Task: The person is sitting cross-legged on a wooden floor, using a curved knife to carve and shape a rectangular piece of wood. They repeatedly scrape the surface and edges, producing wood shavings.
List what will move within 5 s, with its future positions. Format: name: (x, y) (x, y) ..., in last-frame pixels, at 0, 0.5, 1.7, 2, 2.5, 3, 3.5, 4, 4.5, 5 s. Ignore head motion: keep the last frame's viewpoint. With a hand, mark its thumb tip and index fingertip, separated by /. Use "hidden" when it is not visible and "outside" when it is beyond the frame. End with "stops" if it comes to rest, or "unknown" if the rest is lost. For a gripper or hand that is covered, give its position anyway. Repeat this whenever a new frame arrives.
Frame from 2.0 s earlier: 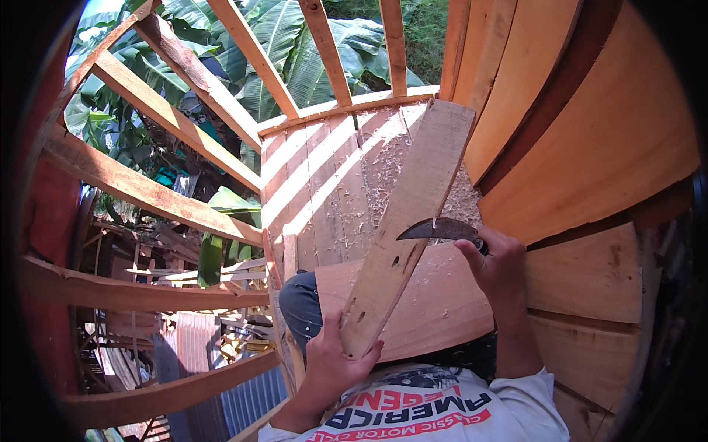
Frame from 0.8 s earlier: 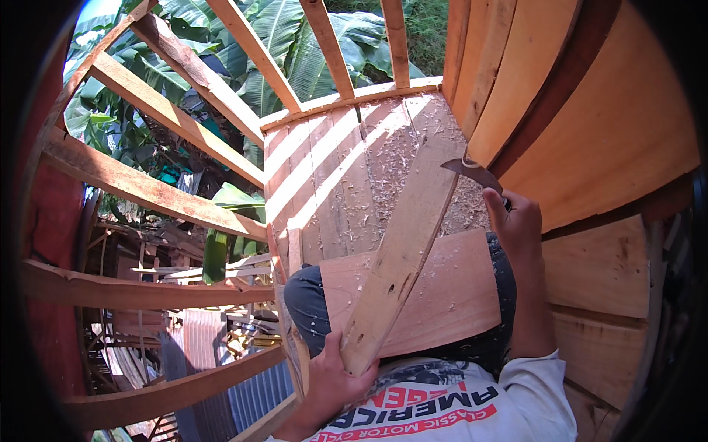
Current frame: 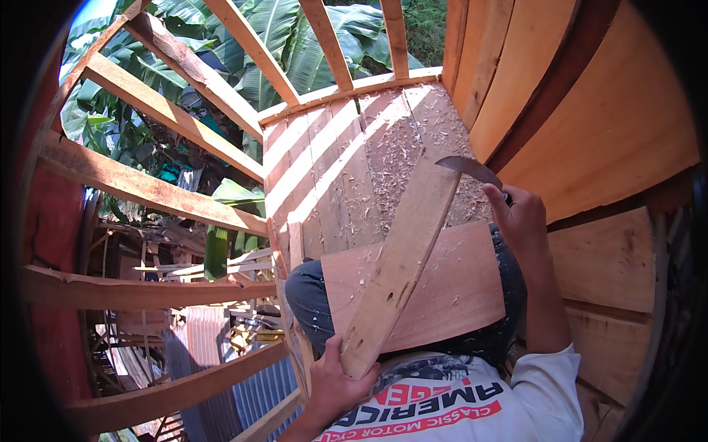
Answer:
long narrow wooden plank: (405, 254) (403, 251) (394, 262) (399, 265) (386, 265) (395, 268) (392, 267) (408, 282) (393, 269) (390, 266)
curved knife: (476, 169) (453, 209) (469, 175) (459, 188) (436, 221) (406, 284) (396, 299) (478, 198) (398, 280) (432, 265)
left hand: (377, 367)/(345, 338) (374, 369)/(341, 338) (373, 374)/(340, 345) (372, 376)/(345, 348) (360, 383)/(377, 350) (362, 378)/(388, 354) (366, 383)/(388, 352) (372, 392)/(392, 358) (371, 385)/(386, 353) (369, 387)/(385, 350)
right hand: (489, 183)/(506, 204) (459, 230)/(483, 239) (476, 193)/(493, 216) (469, 206)/(488, 226) (442, 237)/(454, 248) (412, 296)/(444, 291) (400, 311)/(437, 303) (469, 225)/(486, 240) (405, 289)/(438, 287) (442, 270)/(466, 275)

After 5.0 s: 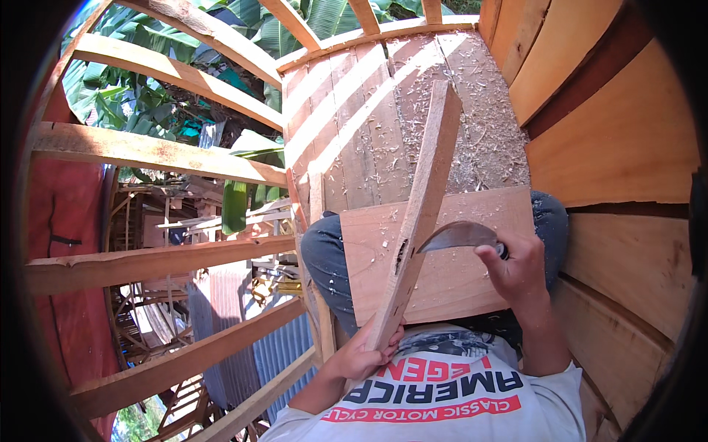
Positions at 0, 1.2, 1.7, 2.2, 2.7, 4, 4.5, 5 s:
long narrow wooden plank: (417, 228) (418, 236) (421, 235) (421, 235) (418, 234) (415, 235) (417, 235) (384, 228)
curved knife: (465, 233) (445, 212) (507, 153) (448, 202) (450, 176) (460, 131) (437, 182) (513, 119)
left hand: (383, 361)/(404, 321) (385, 370)/(403, 327) (382, 369)/(403, 325) (384, 373)/(403, 327) (383, 374)/(401, 328) (381, 374)/(400, 331) (379, 371)/(399, 330) (370, 363)/(384, 322)
right hand: (476, 241)/(501, 248) (452, 224)/(490, 221) (513, 173)/(530, 199) (456, 219)/(492, 217) (457, 193)/(496, 196) (477, 143)/(505, 162) (456, 195)/(484, 200) (524, 139)/(536, 174)

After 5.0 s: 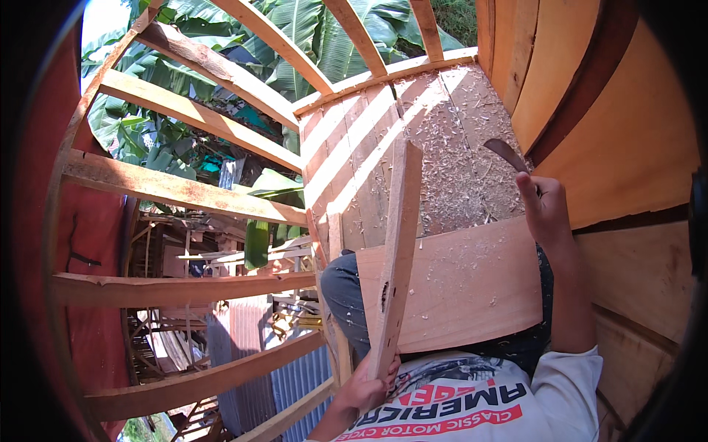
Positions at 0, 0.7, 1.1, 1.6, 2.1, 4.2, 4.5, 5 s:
long narrow wooden plank: (397, 263) (432, 233) (441, 261) (451, 267) (447, 268) (435, 262) (435, 259) (437, 266)
curved knife: (508, 154) (484, 248) (483, 267) (473, 273) (479, 259) (468, 216) (495, 167) (496, 162)
left hand: (384, 387)/(398, 350) (407, 347)/(380, 315) (418, 352)/(387, 325) (420, 355)/(392, 326) (419, 356)/(391, 324) (417, 351)/(389, 326) (416, 352)/(387, 326) (413, 359)/(386, 332)
right hand: (518, 172)/(534, 202) (492, 266)/(496, 262) (487, 279)/(506, 283) (482, 283)/(512, 286) (485, 269)/(518, 270) (477, 230)/(507, 234) (503, 182)/(532, 204) (501, 178)/(532, 204)

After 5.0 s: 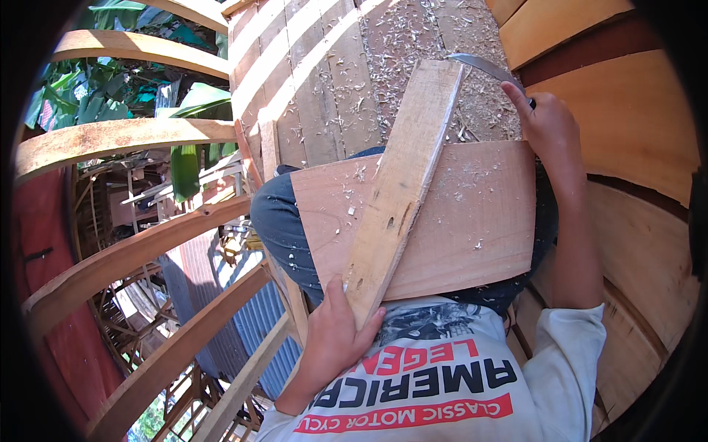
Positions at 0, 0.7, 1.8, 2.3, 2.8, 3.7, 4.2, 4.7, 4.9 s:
long narrow wooden plank: (402, 190) (391, 192) (405, 201) (397, 195) (395, 195) (401, 196) (409, 201) (410, 199) (426, 210)
curved knife: (491, 69) (428, 166) (516, 64) (449, 118) (435, 151) (443, 160) (499, 81) (463, 104) (514, 48)
left hand: (377, 312)/(340, 278) (371, 323)/(349, 279) (376, 327)/(348, 289) (376, 326)/(348, 288) (372, 327)/(350, 288) (375, 328)/(353, 289) (381, 329)/(353, 291) (383, 326)/(357, 290) (383, 334)/(357, 296)
right hand: (499, 89)/(530, 130) (444, 180)/(481, 182) (525, 82)/(549, 124) (465, 128)/(505, 146) (453, 165)/(487, 164) (461, 172)/(492, 179) (512, 100)/(535, 138) (474, 115)/(517, 131) (524, 67)/(552, 109)

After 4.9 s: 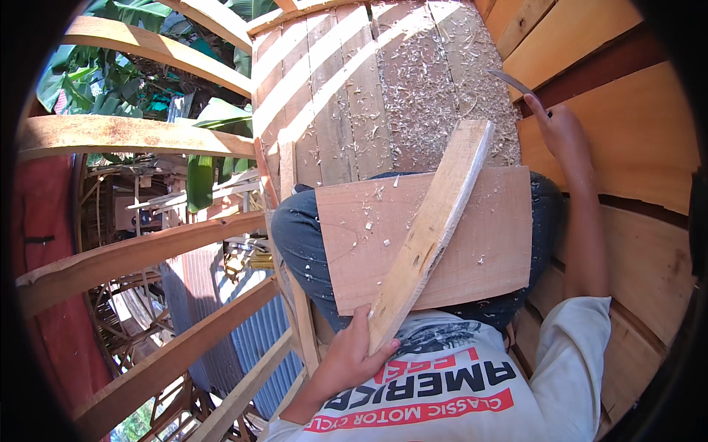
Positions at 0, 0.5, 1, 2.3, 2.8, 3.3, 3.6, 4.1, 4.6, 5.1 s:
long narrow wooden plank: (435, 230) (427, 223) (427, 219) (424, 222) (427, 221) (429, 224) (408, 211) (409, 194) (463, 132) (447, 102)
curved knife: (517, 84) (464, 207) (502, 116) (477, 156) (479, 136) (497, 75) (499, 107) (530, 190) (549, 200) (543, 170)
left hand: (392, 342)/(368, 308) (393, 333)/(369, 298) (399, 331)/(370, 296) (391, 333)/(369, 299) (398, 331)/(366, 296) (395, 331)/(366, 298) (388, 323)/(363, 293) (401, 323)/(390, 272) (437, 287)/(465, 216) (430, 245)/(477, 172)
right hand: (524, 102)/(550, 139) (472, 217)/(506, 218) (510, 131)/(541, 161) (481, 168)/(510, 188) (483, 147)/(524, 166) (503, 94)/(536, 130) (505, 126)/(528, 162) (505, 204)/(519, 229) (525, 213)/(521, 220) (511, 201)/(521, 213)

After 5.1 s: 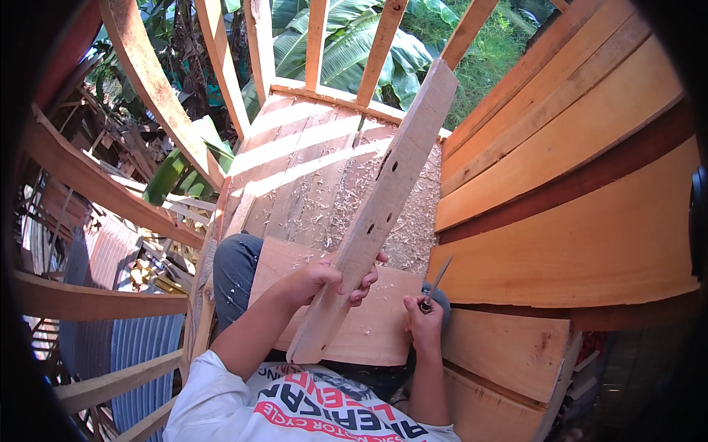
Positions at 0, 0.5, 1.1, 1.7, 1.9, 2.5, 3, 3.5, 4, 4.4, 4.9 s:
long narrow wooden plank: (379, 210) (373, 232) (398, 258) (403, 262) (399, 268) (396, 276) (398, 292) (388, 275) (397, 298) (396, 290) (410, 308)
curved knife: (438, 278) (442, 274) (450, 264) (381, 300) (383, 303) (398, 290) (475, 256) (378, 295) (480, 257) (415, 282) (502, 245)
left hand: (338, 293)/(383, 261) (336, 299)/(380, 279) (362, 329)/(381, 325) (359, 340)/(382, 307) (354, 345)/(380, 313) (351, 356)/(375, 331) (338, 373)/(371, 349) (330, 369)/(358, 341) (318, 387)/(355, 358) (322, 382)/(354, 352) (323, 391)/(357, 363)
right hand: (406, 297)/(412, 307) (416, 290)/(410, 302) (401, 280)/(396, 283) (374, 310)/(392, 310) (374, 312)/(406, 310) (389, 299)/(426, 299) (469, 266)/(465, 291) (374, 303)/(415, 303) (469, 267)/(462, 291) (410, 291)/(438, 301) (496, 255)/(487, 284)

